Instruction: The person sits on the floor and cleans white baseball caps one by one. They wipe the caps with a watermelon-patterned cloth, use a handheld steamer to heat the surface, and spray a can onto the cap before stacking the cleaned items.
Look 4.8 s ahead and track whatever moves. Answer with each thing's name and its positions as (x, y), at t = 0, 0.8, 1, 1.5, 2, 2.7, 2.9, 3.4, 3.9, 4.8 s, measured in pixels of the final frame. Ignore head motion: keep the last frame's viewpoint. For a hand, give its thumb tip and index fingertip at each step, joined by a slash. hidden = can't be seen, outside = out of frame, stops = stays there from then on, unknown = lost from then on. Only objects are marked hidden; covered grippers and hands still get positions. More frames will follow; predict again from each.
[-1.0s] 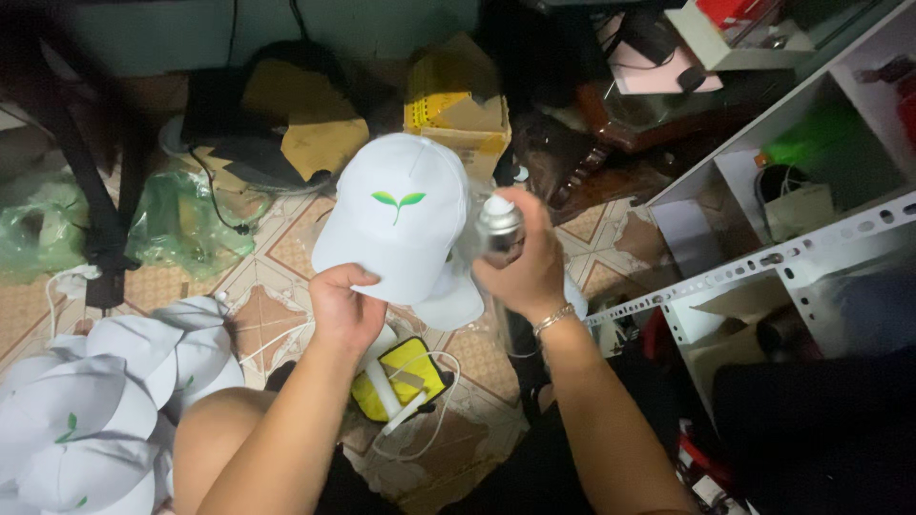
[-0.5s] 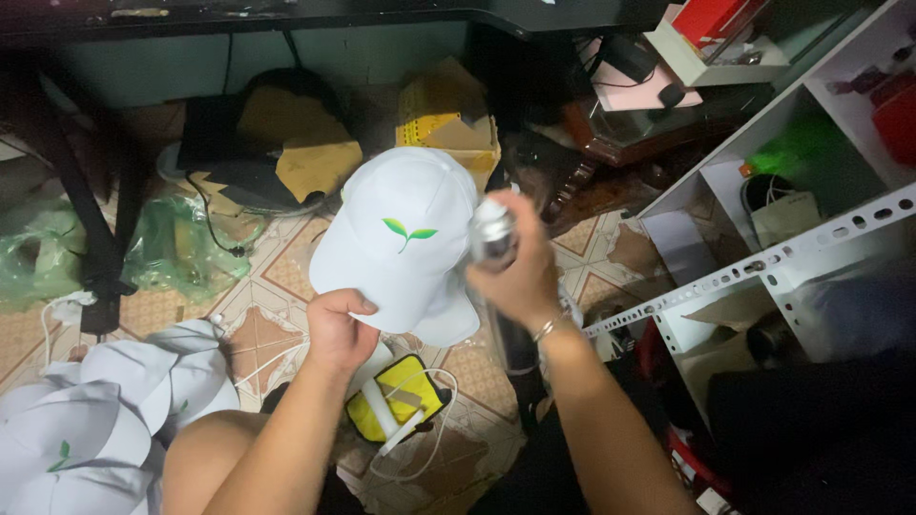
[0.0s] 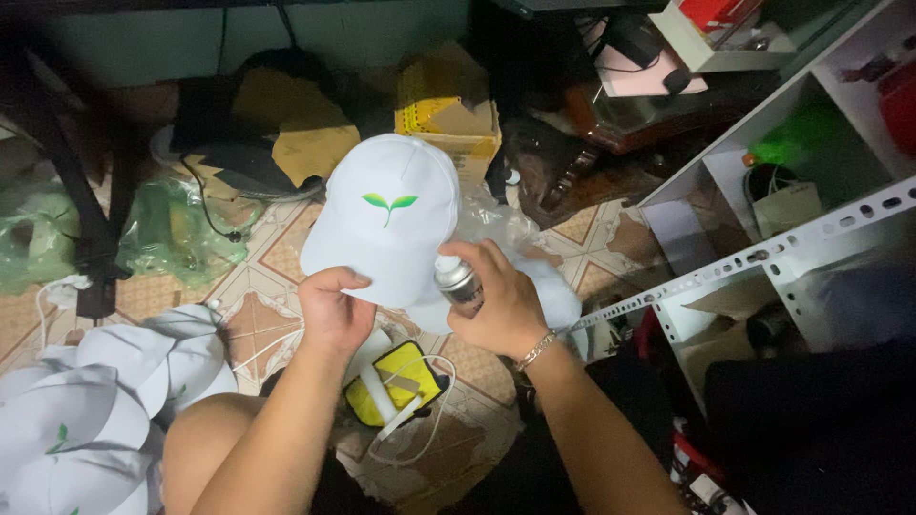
white baseball cap with green sprout logo: (384, 217) (406, 217) (404, 223) (372, 242) (371, 271) (486, 370) (475, 478) outside (589, 380) (425, 287)
silver spray can: (467, 293) (485, 280) (469, 290) (487, 317) (471, 425) hidden hidden hidden (480, 377) (480, 377)
watermelon-patterned plush and cloth bundle: hidden (349, 206) (356, 214) (313, 241) (387, 328) outside outside outside outside (300, 389)
left hand: (358, 279)/(365, 222) (416, 302)/(413, 272) (416, 303)/(407, 248) (396, 297)/(386, 259) (362, 283)/(362, 275) outside/(447, 474) outside outside outside/(363, 491) (389, 335)/(393, 320)
right hand: (462, 296)/(455, 238) (451, 271)/(463, 207) (450, 276)/(451, 215) (473, 289)/(506, 244) (445, 396)/(460, 351) (559, 414)/(568, 385) (530, 466)/(520, 440) (515, 513)/(512, 479) (692, 405)/(688, 383) (429, 332)/(431, 304)

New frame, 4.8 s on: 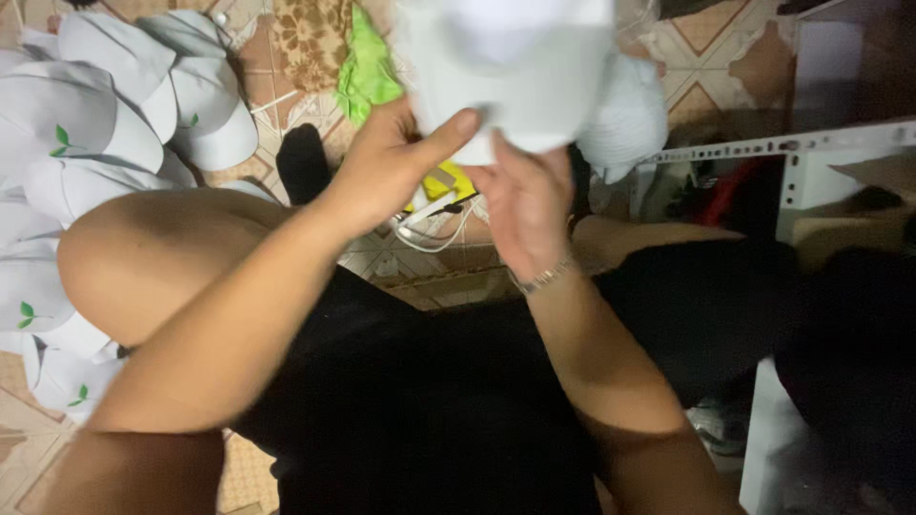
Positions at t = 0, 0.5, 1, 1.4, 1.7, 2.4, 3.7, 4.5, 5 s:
white baseball cap with green sprout logo: (508, 64) (294, 9) outside (468, 39) (507, 290) (475, 314) (479, 319) (464, 368) (462, 358)
flat tan strip: hidden hidden (455, 165) outside (564, 341) (452, 333) (687, 336) stops
left hand: (450, 123)/(451, 107) (318, 49)/(319, 44) (340, 62)/(340, 51) (456, 220)/(458, 197) (475, 387)/(474, 362) (444, 399)/(437, 380) (409, 352)/(364, 283) (371, 364)/(419, 350) (417, 401)/(392, 354)
right hand: (503, 129)/(508, 94) (442, 184)/(444, 179) (457, 194)/(469, 173) (779, 71)/(777, 25) (611, 368)/(578, 342) (486, 337)/(469, 321) (546, 323)/(583, 272) (565, 358)/(524, 350) (525, 429)/(499, 359)

